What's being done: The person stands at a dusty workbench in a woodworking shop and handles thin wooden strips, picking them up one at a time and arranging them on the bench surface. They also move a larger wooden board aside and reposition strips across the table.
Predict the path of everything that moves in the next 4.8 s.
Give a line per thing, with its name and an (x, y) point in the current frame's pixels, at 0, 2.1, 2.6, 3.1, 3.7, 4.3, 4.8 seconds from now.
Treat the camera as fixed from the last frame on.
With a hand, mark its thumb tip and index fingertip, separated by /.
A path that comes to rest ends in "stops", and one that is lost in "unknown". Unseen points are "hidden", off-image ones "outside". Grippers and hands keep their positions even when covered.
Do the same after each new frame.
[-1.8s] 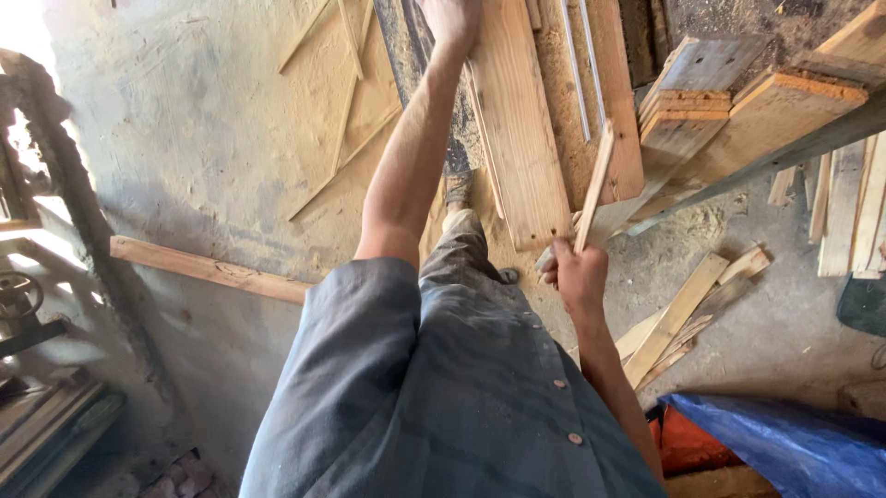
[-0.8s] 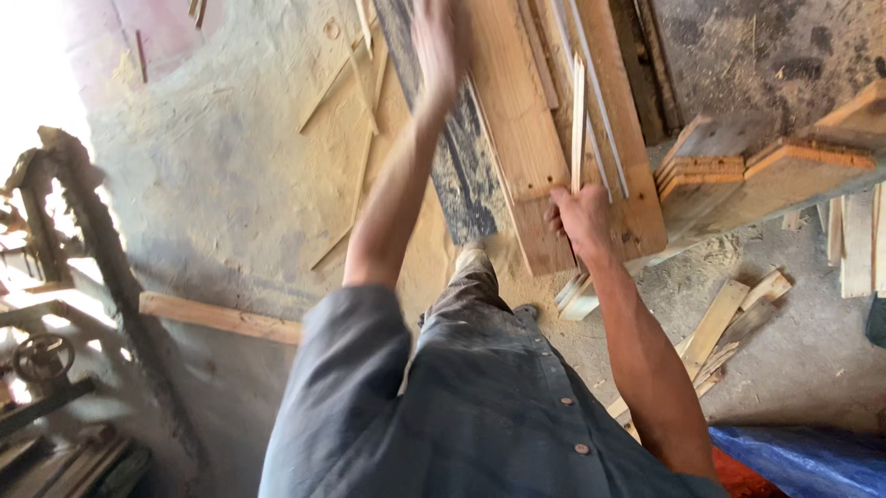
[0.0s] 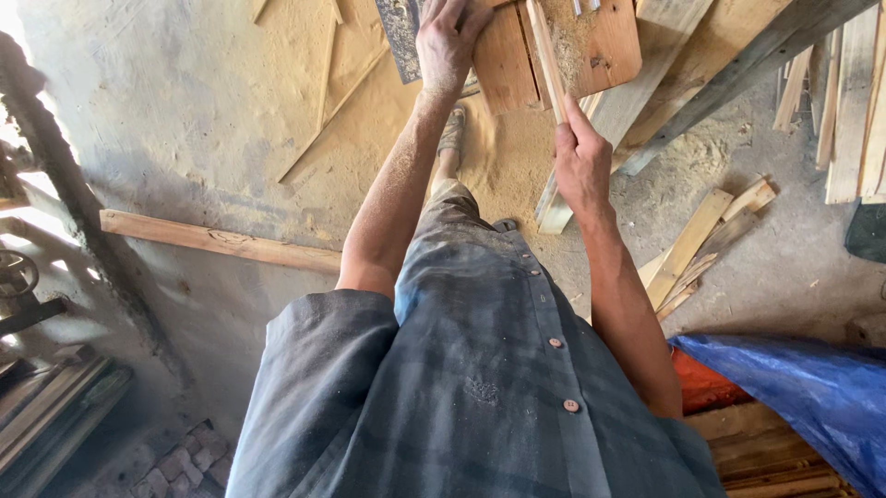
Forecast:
short wooden push stick: (547, 62) outside outside outside (599, 152) outside outside
right hand: (562, 125)/(569, 92) outside outside outside (571, 208)/(573, 194) (589, 60)/(600, 73) outside

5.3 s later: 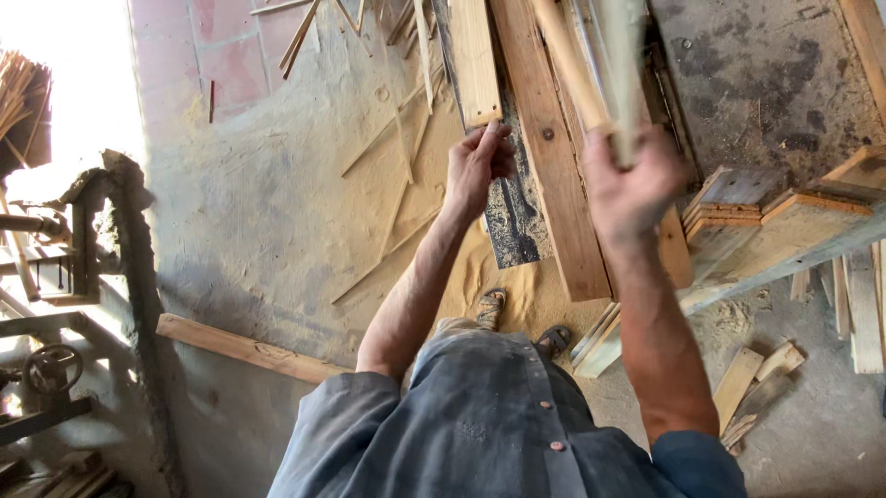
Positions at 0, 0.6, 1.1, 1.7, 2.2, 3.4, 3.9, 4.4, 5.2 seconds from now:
short wooden push stick: (623, 80) (518, 272) (584, 299) (567, 295) (633, 381) outside outside outside outside
long pine board with nail holes: (473, 58) (472, 65) (461, 95) (452, 122) (555, 262) (614, 391) (612, 379) (604, 385) (602, 331)
thin sawn wooden strip: (570, 66) (374, 47) hidden hidden hidden hidden hidden hidden hidden
left hand: (495, 120)/(509, 127) (391, 69)/(376, 54) unknown
right hand: (606, 128)/(609, 150) (525, 311)/(529, 312) (570, 336)/(575, 340) (555, 341)/(558, 338) (607, 429)/(609, 424) outside outside outside outside

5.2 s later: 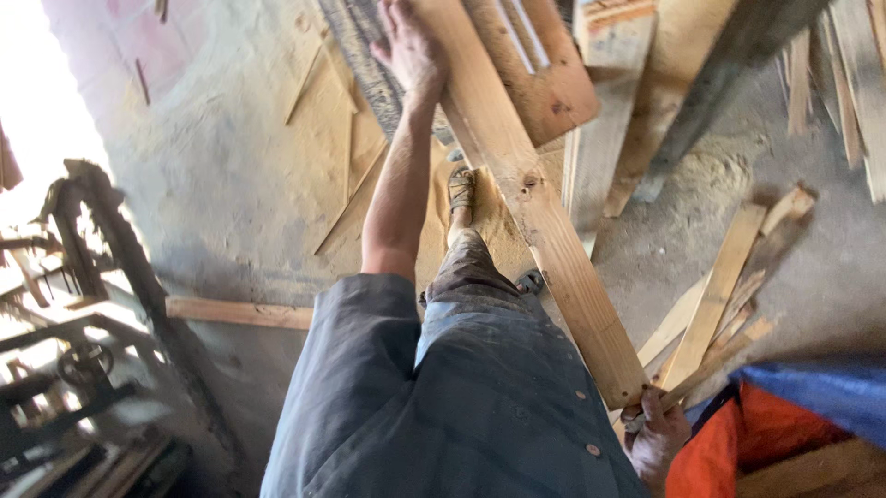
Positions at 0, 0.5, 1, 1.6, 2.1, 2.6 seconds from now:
short wooden push stick: (712, 365) (687, 301) (651, 229) (629, 180) (577, 89) (534, 15)
long pine board with nail holes: (530, 187) (506, 133) (461, 40) (480, 73) (462, 32) outside
right hand: (650, 391)/(644, 392) (623, 336)/(619, 335) (592, 270)/(586, 271) (580, 234)/(584, 234) (537, 158)/(545, 158) (502, 95)/(513, 93)

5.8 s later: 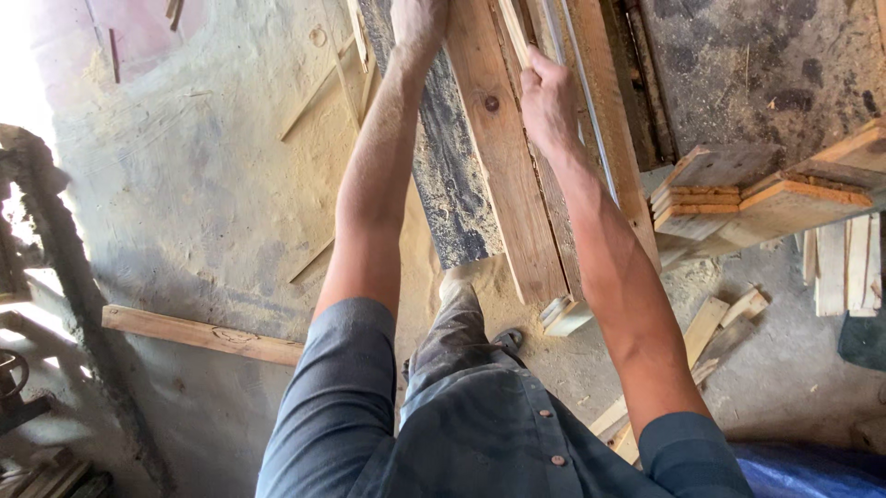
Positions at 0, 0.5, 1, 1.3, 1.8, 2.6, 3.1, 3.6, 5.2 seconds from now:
short wooden push stick: (515, 30) (661, 120) (562, 232) (646, 357) outside outside (687, 466) (679, 426) (648, 304)
long pine board with nail holes: hidden outside (409, 68) (494, 226) (590, 357) (580, 352) (564, 294) (561, 269) (549, 222)
right hand: (524, 65)/(530, 42) (604, 189)/(601, 186) (539, 288)/(538, 266) (593, 407)/(590, 402) outside outside (630, 491)/(626, 494) (623, 448)/(619, 446) (591, 335)/(595, 341)

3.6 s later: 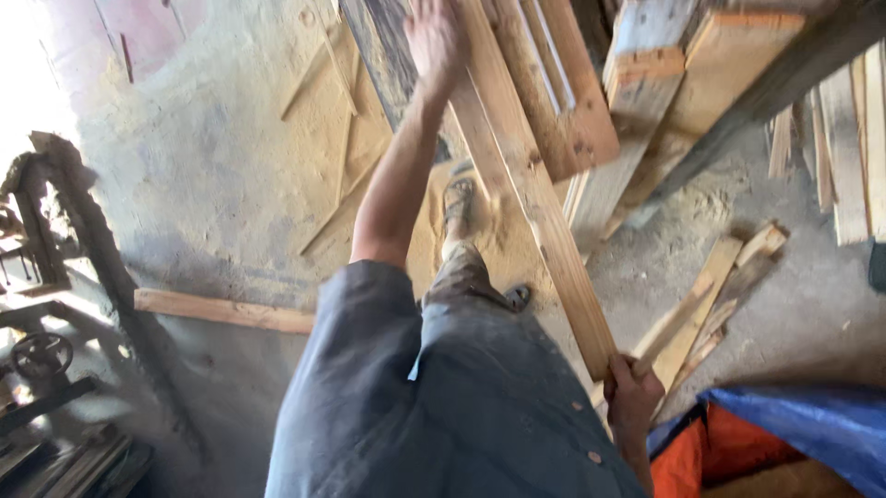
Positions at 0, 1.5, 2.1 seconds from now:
short wooden push stick: (671, 326) (622, 194) (581, 116)
long pine board with nail holes: (533, 173) (514, 121) (491, 74)
left hand: (465, 25)/outside outside (469, 21)/outside
right hand: (616, 355)/(613, 355) (568, 235)/(574, 240) (540, 178)/(542, 181)

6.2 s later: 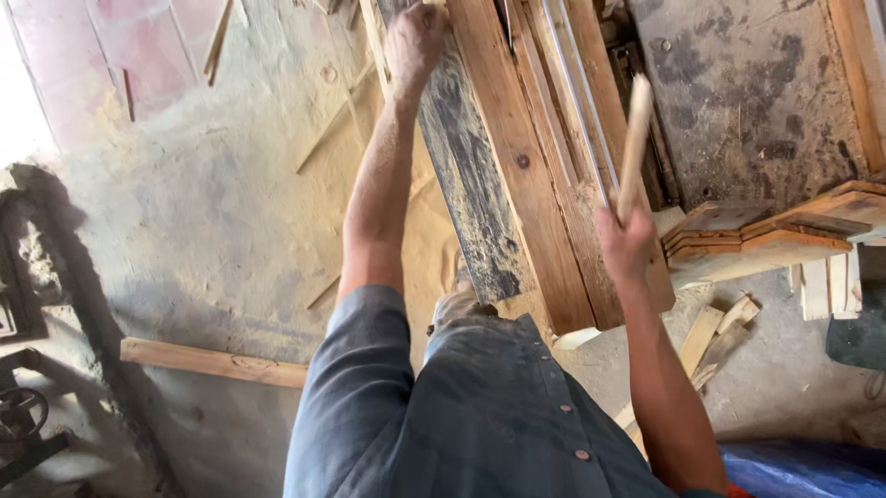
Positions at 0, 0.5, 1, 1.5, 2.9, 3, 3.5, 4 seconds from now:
short wooden push stick: (633, 147) (560, 221) (690, 430) outside (712, 476) (709, 471) (689, 427) (663, 350)
long pine board with nail holes: (433, 6) (449, 105) (559, 300) (618, 397) (600, 351) (600, 352) (583, 307) (575, 275)
left hand: outside/(434, 3) (472, 189)/(474, 186) (511, 263)/(499, 252) (575, 246)/(558, 213) (573, 237)/(549, 202) (574, 248)/(550, 214) (559, 194)/(538, 162) (551, 175)/(534, 136)
right hand: (600, 204)/(604, 196) (548, 275)/(545, 261) (642, 464)/(638, 456) outside (655, 497)/outside outside (639, 456)/(637, 459) (618, 386)/(621, 391)

